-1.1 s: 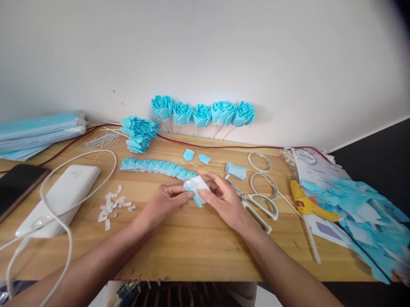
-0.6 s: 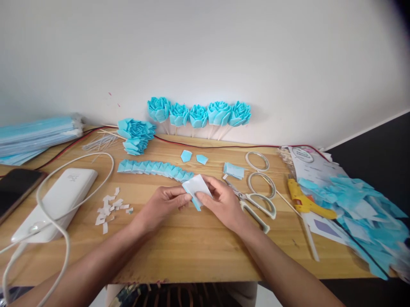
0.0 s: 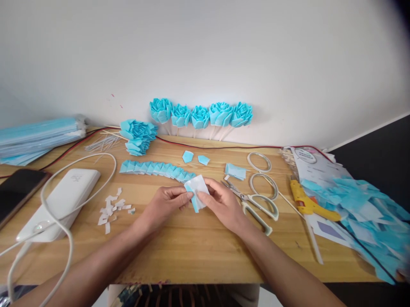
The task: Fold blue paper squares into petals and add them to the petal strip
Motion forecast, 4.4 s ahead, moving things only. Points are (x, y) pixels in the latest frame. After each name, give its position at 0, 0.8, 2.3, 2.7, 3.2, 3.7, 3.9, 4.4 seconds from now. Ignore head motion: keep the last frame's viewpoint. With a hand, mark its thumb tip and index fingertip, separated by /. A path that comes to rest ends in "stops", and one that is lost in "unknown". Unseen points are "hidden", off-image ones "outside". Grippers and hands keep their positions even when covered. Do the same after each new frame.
blue and white paper square: (197, 191) (197, 188) (187, 183) (189, 180) (188, 180) (189, 181) (189, 181) (192, 181)
left hand: (194, 193)/(185, 207) (194, 192)/(187, 206) (187, 183)/(187, 192) (188, 184)/(188, 194) (190, 187)/(189, 191) (189, 188)/(187, 197) (191, 190)/(188, 199) (194, 191)/(188, 200)
right hand: (198, 195)/(193, 185) (197, 201)/(195, 173) (199, 194)/(186, 195) (195, 195)/(190, 197) (196, 194)/(194, 194) (197, 190)/(198, 191) (197, 189)/(198, 188) (198, 190)/(194, 173)

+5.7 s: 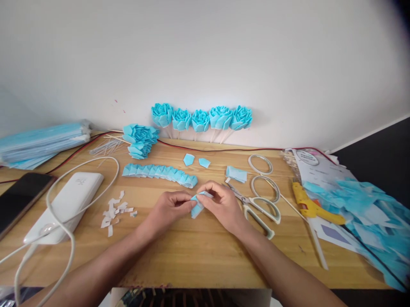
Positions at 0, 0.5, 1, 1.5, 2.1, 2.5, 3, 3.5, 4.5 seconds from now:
blue and white paper square: (198, 204) (196, 206) (195, 202) (194, 202) (191, 202) (192, 202) (193, 198) (198, 195) (197, 199)
left hand: (199, 203)/(195, 214) (197, 198)/(194, 211) (193, 194)/(192, 207) (193, 196)/(192, 208) (191, 192)/(190, 206) (192, 193)/(190, 207) (188, 191)/(184, 208) (190, 191)/(187, 205) (196, 198)/(187, 206)
right hand: (199, 196)/(199, 197) (207, 200)/(196, 201) (205, 199)/(195, 194) (202, 191)/(200, 201) (203, 198)/(195, 197) (202, 198)/(195, 201) (195, 198)/(192, 198) (199, 199)/(200, 203) (211, 184)/(205, 191)

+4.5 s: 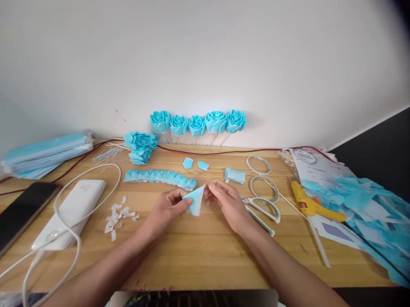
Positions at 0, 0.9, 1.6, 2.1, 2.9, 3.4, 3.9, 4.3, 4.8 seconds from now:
left hand: (194, 199)/(186, 207) (191, 195)/(186, 203) (194, 198)/(188, 206) (198, 204)/(194, 210) (198, 202)/(193, 211) (199, 201)/(194, 210) (199, 202)/(194, 211) (189, 191)/(189, 205) (191, 196)/(186, 206)
right hand: (208, 185)/(204, 192) (202, 191)/(195, 181) (202, 194)/(198, 180) (200, 197)/(201, 198) (209, 185)/(200, 198) (198, 197)/(205, 205) (204, 189)/(197, 197) (200, 199)/(195, 186) (200, 200)/(196, 183)

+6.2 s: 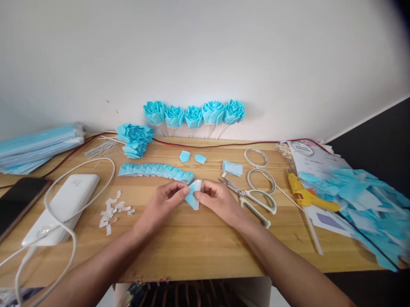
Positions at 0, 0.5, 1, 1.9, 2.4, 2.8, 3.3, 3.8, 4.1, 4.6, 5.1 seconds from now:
blue and white paper square: (193, 194) (186, 188) (187, 186) (189, 186) (187, 187) (186, 185) (187, 186) (189, 186) (188, 188) (191, 199) (188, 198)
left hand: (192, 191)/(190, 198) (184, 184)/(181, 195) (187, 186)/(182, 197) (190, 189)/(185, 199) (186, 185)/(181, 197) (186, 186)/(180, 198) (187, 188)/(181, 198) (191, 192)/(185, 200) (191, 193)/(184, 200) (194, 200)/(186, 207) (192, 196)/(188, 202)
right hand: (194, 194)/(197, 200) (204, 192)/(190, 180) (192, 197)/(187, 200) (192, 192)/(190, 180) (200, 193)/(186, 193) (192, 196)/(187, 199) (191, 193)/(193, 188) (192, 193)/(191, 186) (193, 193)/(189, 190) (193, 194)/(194, 195) (200, 192)/(186, 192)

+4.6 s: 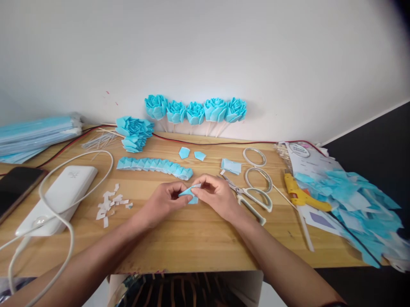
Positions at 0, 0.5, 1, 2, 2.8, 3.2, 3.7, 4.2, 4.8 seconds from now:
small white tape piece: hidden hidden hidden hidden hidden hidden hidden (227, 178) (217, 183)
left hand: (193, 195)/(185, 202) (191, 191)/(187, 197) (191, 190)/(187, 195) (191, 190)/(187, 197) (185, 180)/(184, 194) (191, 189)/(186, 194) stops
right hand: (192, 189)/(193, 190) (199, 187)/(186, 186) (200, 186)/(184, 187) (195, 189)/(195, 195) (195, 189)/(200, 194) (192, 190)/(195, 197) (235, 173)/(232, 180) (232, 185)/(227, 183) (224, 184)/(217, 185)

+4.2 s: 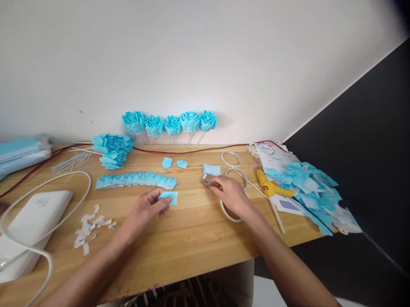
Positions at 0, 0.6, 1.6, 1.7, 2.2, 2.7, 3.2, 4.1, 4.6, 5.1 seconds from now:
blue and white paper square: (169, 198) (171, 199) (170, 199) (170, 198) (173, 200) (174, 201) (177, 196) (176, 190) (179, 191) (173, 194)
small white tape piece: (208, 182) (198, 187) (173, 199) (173, 199) (176, 201) (177, 204) (179, 200) (177, 198) (182, 196) (176, 199)
left hand: (173, 197)/(168, 205) (174, 198)/(168, 207) (175, 198)/(171, 203) (174, 198)/(172, 204) (176, 199)/(172, 207) (178, 201)/(178, 206) (177, 199)/(176, 204) (174, 193)/(169, 203) (179, 199)/(177, 201) (178, 198)/(166, 208)
right hand: (213, 187)/(209, 186) (204, 187)/(199, 189) (181, 199)/(174, 200) (181, 199)/(174, 200) (189, 189)/(179, 183) (178, 204)/(170, 189) (181, 198)/(174, 182) (182, 198)/(174, 181) (181, 192)/(175, 180) (215, 173)/(211, 174)

